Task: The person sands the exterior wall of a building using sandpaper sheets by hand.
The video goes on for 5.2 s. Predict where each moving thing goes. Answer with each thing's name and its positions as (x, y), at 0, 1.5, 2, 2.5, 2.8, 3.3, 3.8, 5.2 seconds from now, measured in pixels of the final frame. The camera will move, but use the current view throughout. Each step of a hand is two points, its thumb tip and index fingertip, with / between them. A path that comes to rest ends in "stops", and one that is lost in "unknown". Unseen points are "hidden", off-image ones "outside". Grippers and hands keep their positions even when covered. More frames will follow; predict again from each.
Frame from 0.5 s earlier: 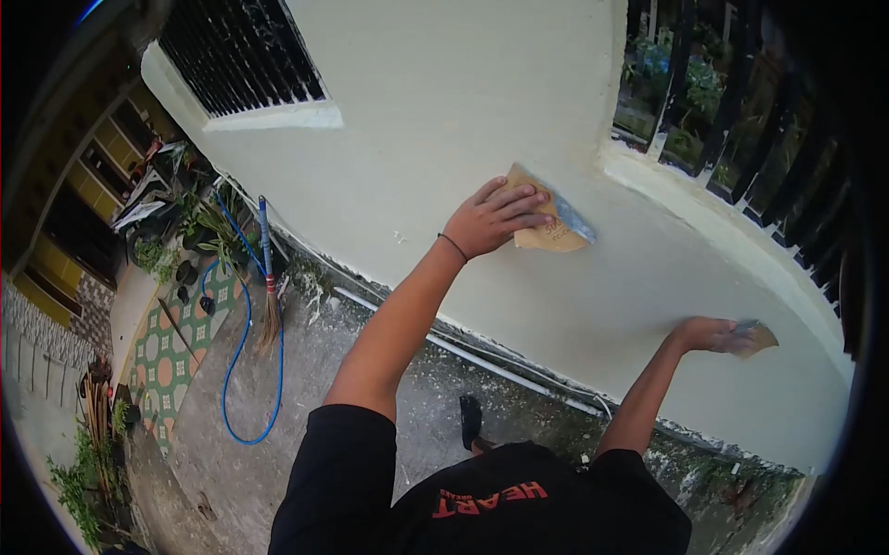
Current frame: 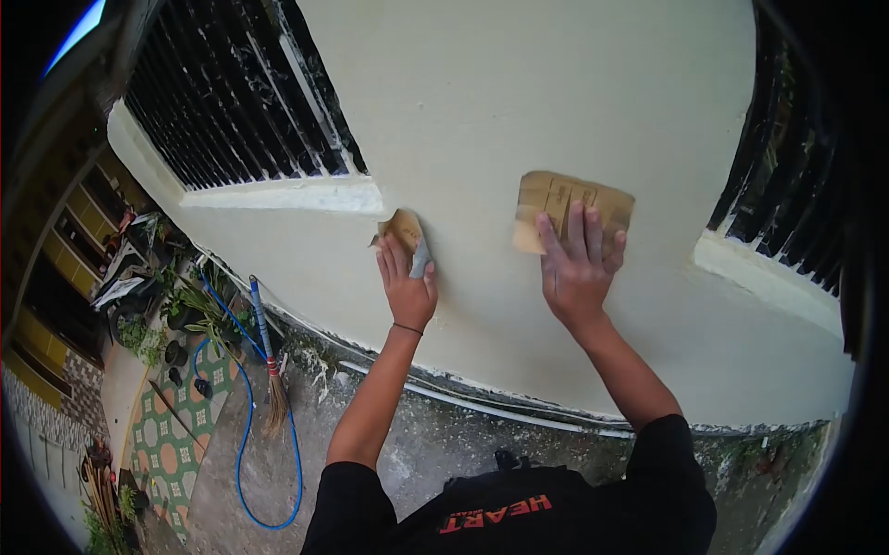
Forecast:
curled tan and gray sandpaper sheet: (403, 240) outside (448, 282) (449, 277) (388, 144) (389, 112) (313, 445) (381, 297)
tan printed sandpaper sheet: (572, 215) (591, 194) (588, 312) (588, 335) (700, 212) (702, 156) outside (638, 343)
left hand: (427, 264)/(419, 235) outside (473, 294)/(448, 265) (476, 282)/(445, 256) (437, 178)/(409, 143) (446, 153)/(424, 116) (311, 438)/(317, 444) (407, 305)/(392, 292)
right hand: (554, 249)/(548, 212) (595, 201)/(583, 166) (577, 312)/(583, 287) (572, 328)/(588, 309) (638, 239)/(668, 209) (636, 200)/(662, 164) (592, 553)/(595, 553) (629, 351)/(651, 333)

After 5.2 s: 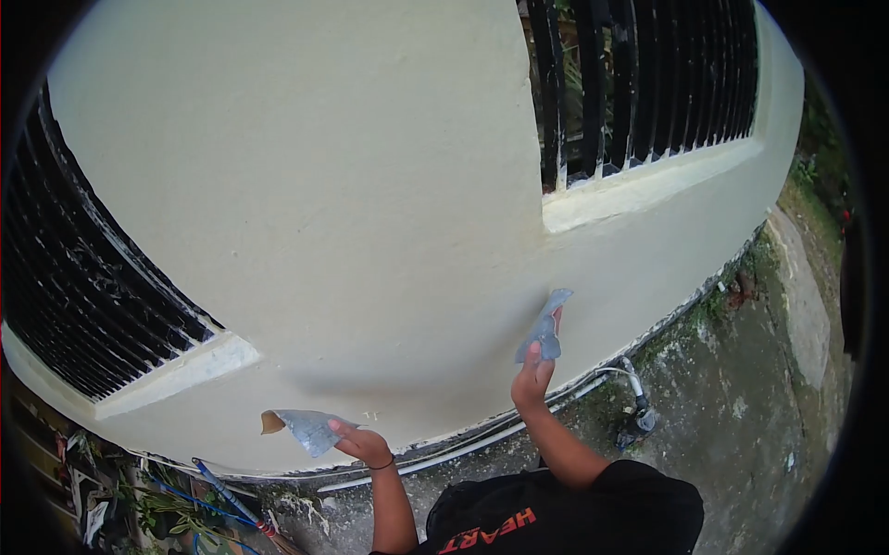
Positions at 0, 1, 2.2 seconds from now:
curled tan and gray sandpaper sheet: (306, 429) hidden (172, 154)
tan printed sandpaper sheet: (545, 327) (526, 300) (371, 26)
right hand: (540, 340)/(550, 311) (501, 311)/(531, 282) (360, 81)/(325, 31)

